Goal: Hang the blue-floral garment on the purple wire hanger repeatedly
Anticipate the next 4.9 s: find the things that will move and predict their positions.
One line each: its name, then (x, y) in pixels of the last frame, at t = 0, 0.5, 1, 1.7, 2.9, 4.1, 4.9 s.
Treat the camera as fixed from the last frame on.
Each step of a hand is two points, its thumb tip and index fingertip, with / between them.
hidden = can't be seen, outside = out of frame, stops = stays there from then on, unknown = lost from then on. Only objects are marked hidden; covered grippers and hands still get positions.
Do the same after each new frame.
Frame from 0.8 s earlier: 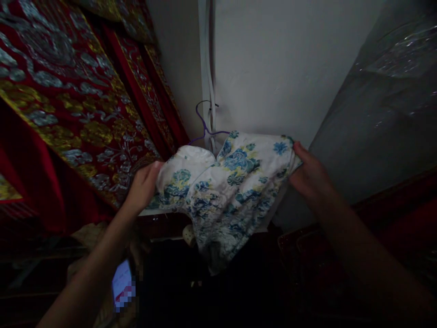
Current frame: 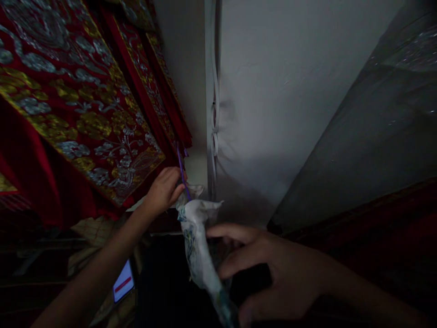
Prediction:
blue-floral garment: (199, 241) (163, 266) (212, 213) (211, 205) (219, 201) (216, 201) (226, 224)
purple wire hanger: (186, 190) (173, 194) (234, 165) (220, 147) stops
left hand: (186, 184)/(186, 182) (186, 179)/(225, 208) (182, 187)/(195, 190) (177, 228)/(189, 222) (224, 242)/(228, 240) (169, 142)/(172, 143) (183, 217)/(186, 217)
right hand: outside/(210, 297) (225, 214)/(225, 179) (260, 203)/(269, 171) (257, 200)/(269, 169) (220, 238)/(218, 256) (227, 200)/(226, 213) (215, 258)/(220, 276)

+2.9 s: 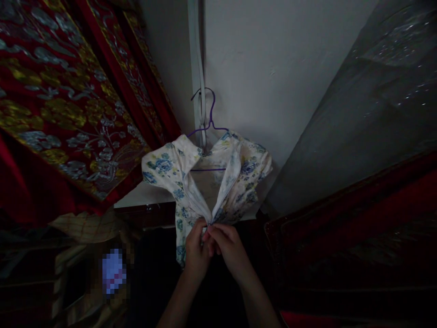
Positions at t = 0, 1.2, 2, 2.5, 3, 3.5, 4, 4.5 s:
blue-floral garment: (207, 191) (201, 191) (213, 213) (211, 226) (213, 236) (189, 210) (207, 207) (213, 209)
left hand: (211, 230)/(214, 228) (149, 132)/(152, 133) (170, 208)/(173, 209) (229, 251)/(239, 248) (196, 235)/(192, 238) (155, 217)/(161, 219) (152, 158)/(160, 157) (170, 147)/(174, 152)
right hand: (207, 226)/(204, 243) (214, 190)/(213, 203) (202, 245)/(207, 260) (232, 212)/(200, 225) (222, 218)/(228, 219) (215, 162)/(220, 170) (239, 176)/(239, 184) (264, 173)/(269, 148)

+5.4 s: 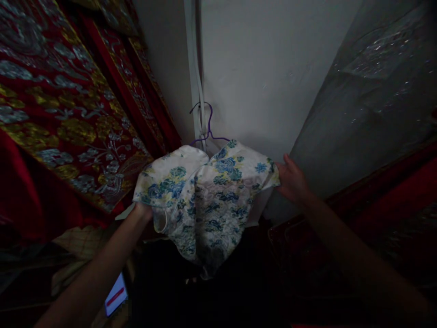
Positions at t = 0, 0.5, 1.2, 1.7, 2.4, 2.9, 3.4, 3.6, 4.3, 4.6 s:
blue-floral garment: (206, 199) (238, 188) (157, 261) (202, 197) (208, 190) (209, 192) (209, 191) (209, 195) (207, 186) (206, 192)
purple wire hanger: (209, 143) (243, 118) (150, 210) (192, 139) (202, 144) stops
right hand: (274, 152)/(260, 161) (312, 152)/(311, 163) (232, 193)/(230, 194) (252, 128)/(251, 138) (266, 147)/(259, 152) (205, 240)/(210, 237) (213, 237)/(218, 245) (219, 228)/(226, 239) (211, 154)/(217, 166) (206, 174)/(215, 183)

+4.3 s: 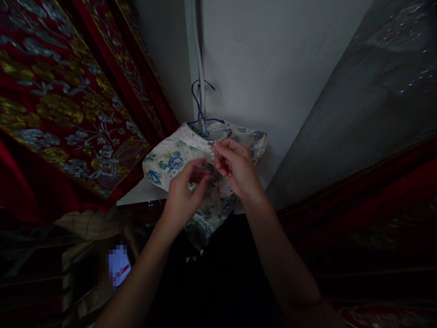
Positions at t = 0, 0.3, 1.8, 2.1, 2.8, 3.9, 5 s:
blue-floral garment: (206, 173) (205, 179) (213, 202) (227, 219) (217, 231) (199, 198) (206, 176)
left hand: (209, 181)/(209, 167) (192, 140)/(191, 141) (177, 206)/(183, 207) (239, 236)/(245, 243) unknown
right hand: (211, 139)/(217, 152) (205, 161)/(215, 171) (212, 230)/(217, 237) unknown

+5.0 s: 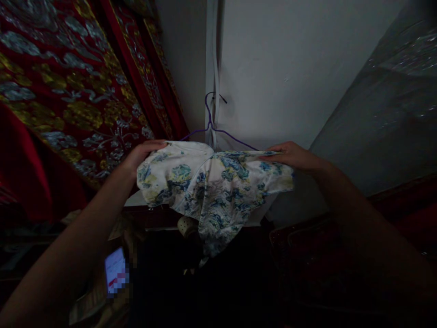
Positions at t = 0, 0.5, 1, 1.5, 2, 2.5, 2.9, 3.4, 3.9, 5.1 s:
blue-floral garment: (213, 187) (207, 189) (201, 191) (217, 182) (186, 253) (220, 186) (205, 185) (204, 191) (203, 189) (214, 185)
purple wire hanger: (211, 136) (210, 134) (209, 132) (168, 136) (178, 192) (236, 140) (217, 138) (220, 141) stops

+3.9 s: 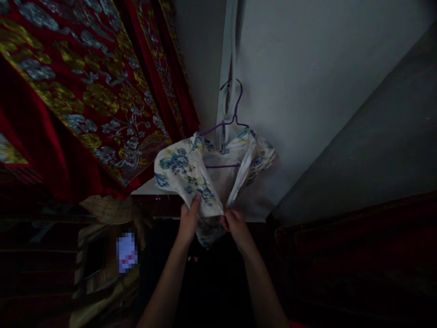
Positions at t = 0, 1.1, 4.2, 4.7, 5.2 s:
blue-floral garment: (213, 180) (224, 177) (229, 225) (208, 208) (227, 192)
purple wire hanger: (232, 132) (232, 132) (232, 132) (232, 132) (248, 130)
left hand: (198, 197)/(199, 196) (223, 216)/(222, 221) (201, 216)/(195, 219) (178, 200)/(176, 196) (185, 149)/(194, 134)
right hand: (221, 203)/(224, 221) (226, 190)/(229, 205) (247, 192)/(245, 193) (247, 161)/(249, 169) (267, 168)/(268, 176)

